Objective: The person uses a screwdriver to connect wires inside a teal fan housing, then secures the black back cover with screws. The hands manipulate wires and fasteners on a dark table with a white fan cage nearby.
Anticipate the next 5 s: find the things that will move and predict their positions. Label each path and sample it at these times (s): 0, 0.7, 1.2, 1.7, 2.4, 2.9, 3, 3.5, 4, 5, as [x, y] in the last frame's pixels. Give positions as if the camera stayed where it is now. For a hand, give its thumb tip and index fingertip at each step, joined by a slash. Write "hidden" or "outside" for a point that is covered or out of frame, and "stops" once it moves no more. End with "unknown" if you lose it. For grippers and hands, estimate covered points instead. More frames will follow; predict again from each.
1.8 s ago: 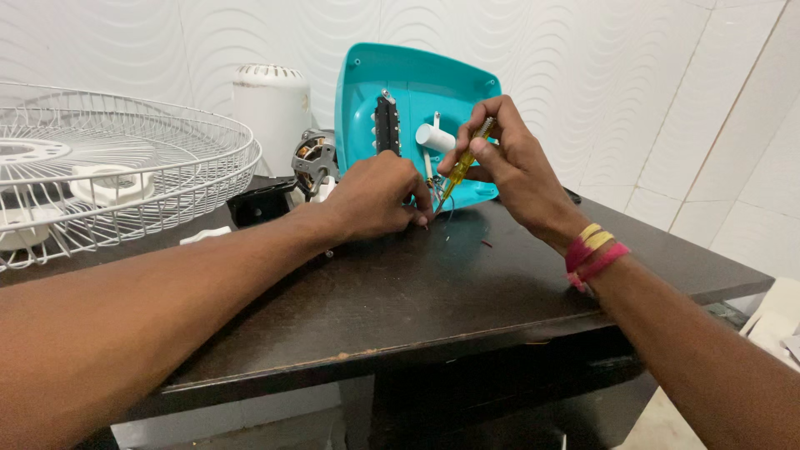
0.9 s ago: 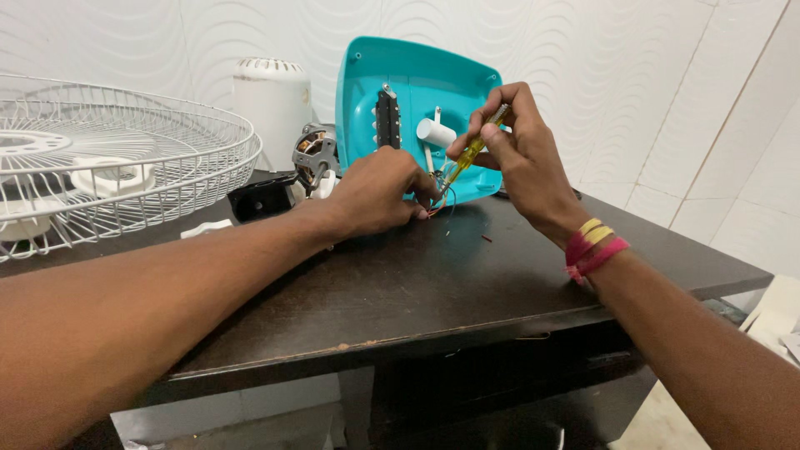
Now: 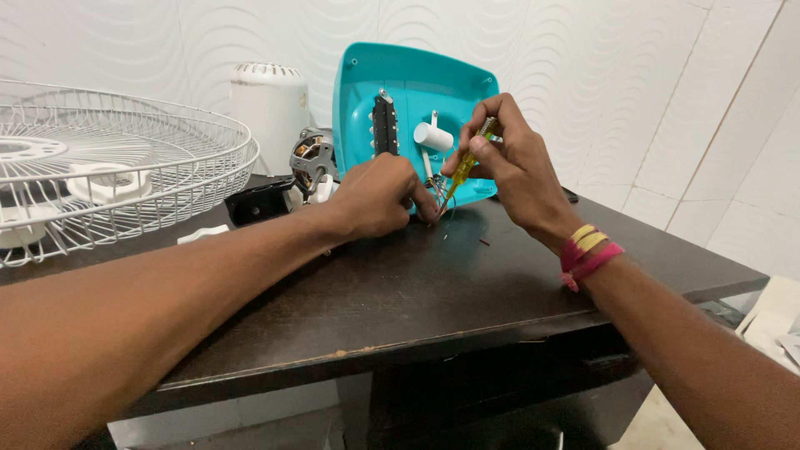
yellow-handled screwdriver: [466, 165] [478, 156] [479, 156] [479, 157] [480, 157] [481, 156] [485, 152] [470, 161] [473, 160] [506, 148]
bunch of thin coloured wires: [438, 205] [436, 211] [436, 211] [436, 208] [432, 206] [430, 206] [431, 209] [439, 215] [436, 215] [448, 219]
left hand: [400, 211]/[436, 218] [425, 208]/[433, 197] [421, 201]/[439, 203] [420, 196]/[438, 204] [407, 197]/[424, 203] [432, 189]/[427, 192] [437, 190]/[433, 188] [429, 216]/[433, 207] [430, 209]/[443, 198] [444, 222]/[454, 224]
right hand: [479, 137]/[473, 128] [492, 126]/[490, 117] [492, 124]/[490, 117] [492, 126]/[490, 119] [494, 124]/[493, 117] [495, 123]/[494, 116] [501, 121]/[500, 112] [479, 129]/[476, 123] [482, 126]/[477, 123] [528, 111]/[524, 102]

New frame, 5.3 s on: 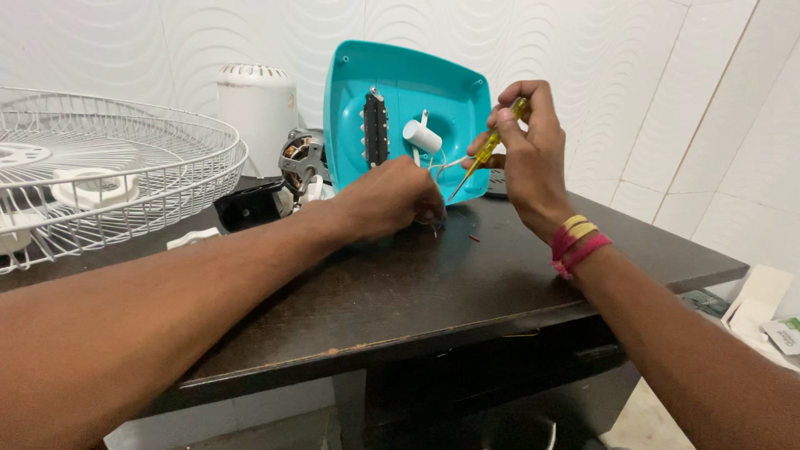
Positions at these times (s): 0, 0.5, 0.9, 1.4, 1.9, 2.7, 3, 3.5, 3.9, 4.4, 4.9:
yellow-handled screwdriver: [488, 148] [456, 164] [467, 163] [474, 171] [477, 162] [471, 162] [470, 163] [467, 162] [457, 159] [450, 158] [445, 158]
right hand: [505, 108]/[502, 101] [461, 134]/[458, 127] [453, 172]/[463, 135] [470, 181]/[482, 139] [477, 161]/[488, 115] [467, 167]/[484, 86] [465, 167]/[477, 90] [463, 170]/[474, 88] [455, 170]/[446, 105] [438, 165]/[439, 122] [429, 166]/[438, 122]

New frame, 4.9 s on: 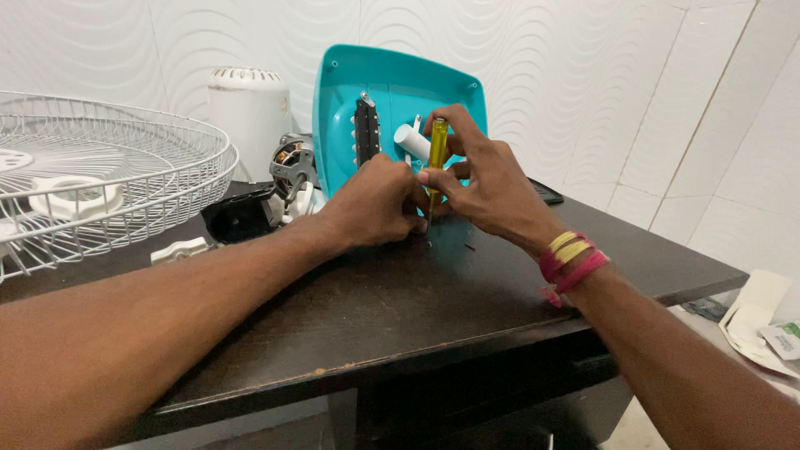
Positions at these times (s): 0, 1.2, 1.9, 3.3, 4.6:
yellow-handled screwdriver: [435, 165] [454, 163] [449, 163] [451, 170] [462, 226]
bunch of thin coloured wires: [424, 221] [426, 221] [426, 221] [426, 216] [426, 193]
left hand: [416, 226]/[426, 217] [417, 227]/[428, 221] [412, 224]/[429, 221] [415, 226]/[425, 222] [420, 191]/[411, 188]
right hand: [419, 173]/[427, 129] [450, 166]/[458, 102] [444, 171]/[445, 115] [421, 177]/[446, 179] [442, 200]/[484, 229]

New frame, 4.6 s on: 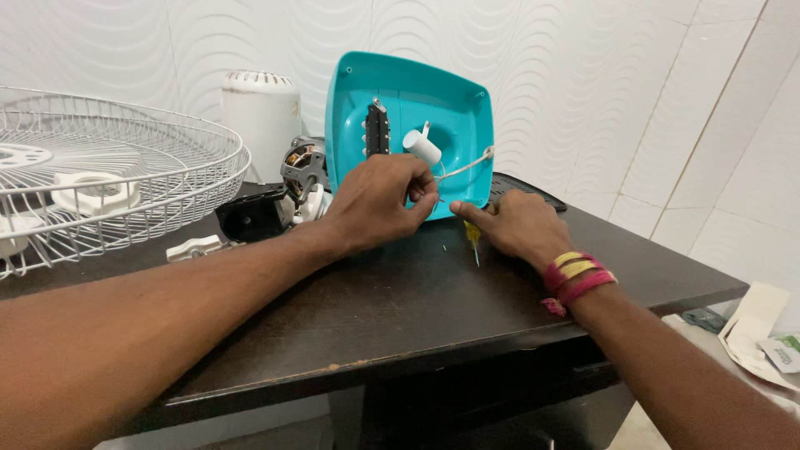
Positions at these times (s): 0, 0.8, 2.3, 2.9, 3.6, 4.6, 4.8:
bunch of thin coloured wires: [439, 200] [426, 212] stops
right hand: [453, 208]/[494, 237] [452, 190]/[450, 202] [445, 187]/[445, 185] [446, 187]/[450, 185] [452, 178]/[450, 203] [459, 186]/[454, 189] [453, 190]/[446, 190]

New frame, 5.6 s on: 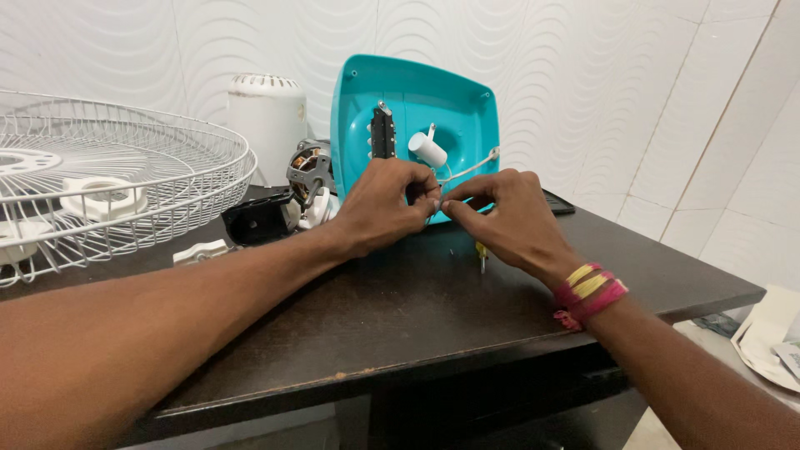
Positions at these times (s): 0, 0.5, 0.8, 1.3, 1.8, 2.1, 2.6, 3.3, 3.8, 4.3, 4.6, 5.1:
left hand: [434, 206]/[430, 205] [438, 206]/[435, 206] [439, 207]/[435, 211] [436, 196]/[433, 202] [435, 197]/[435, 201] [439, 190]/[436, 193] [439, 192]/[434, 198] [441, 200]/[435, 206] [443, 203]/[438, 209] [436, 187]/[432, 194] [435, 188]/[431, 195] [440, 196]/[430, 202]
right hand: [450, 206]/[448, 198] [450, 216]/[454, 210] [450, 218]/[457, 216] [446, 204]/[451, 191] [433, 202]/[445, 187] [441, 197]/[446, 188] [454, 192]/[449, 197] [453, 190]/[455, 203] [456, 194]/[474, 229] [451, 197]/[450, 185] [444, 194]/[448, 190] [444, 196]/[445, 196]

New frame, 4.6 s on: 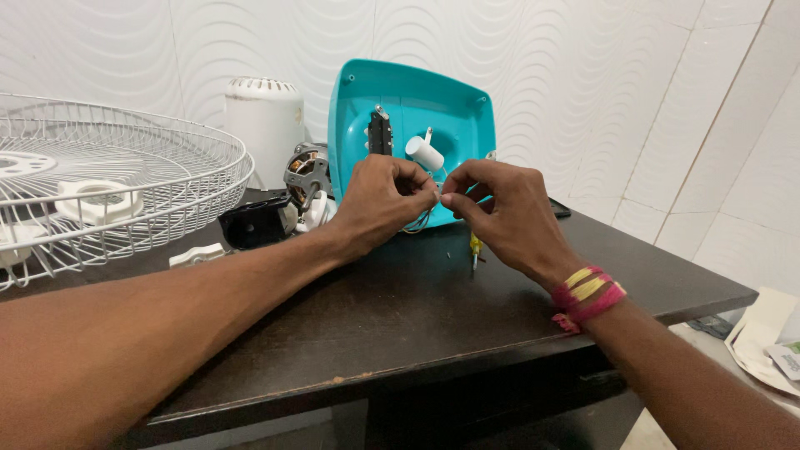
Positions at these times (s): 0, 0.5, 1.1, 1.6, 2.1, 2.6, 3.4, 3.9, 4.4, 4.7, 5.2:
bunch of thin coloured wires: [425, 217] [428, 220] [437, 206] [430, 211] [442, 193] [446, 200] [442, 197] stops
right hand: [445, 197]/[448, 193] [444, 199]/[445, 199] [451, 193]/[445, 213] [453, 194]/[450, 187] [446, 194]/[447, 192] [459, 196]/[454, 212] [444, 201]/[446, 193] [461, 189]/[470, 225] [459, 182]/[454, 198] [449, 196]/[450, 198] [456, 183]/[462, 219]

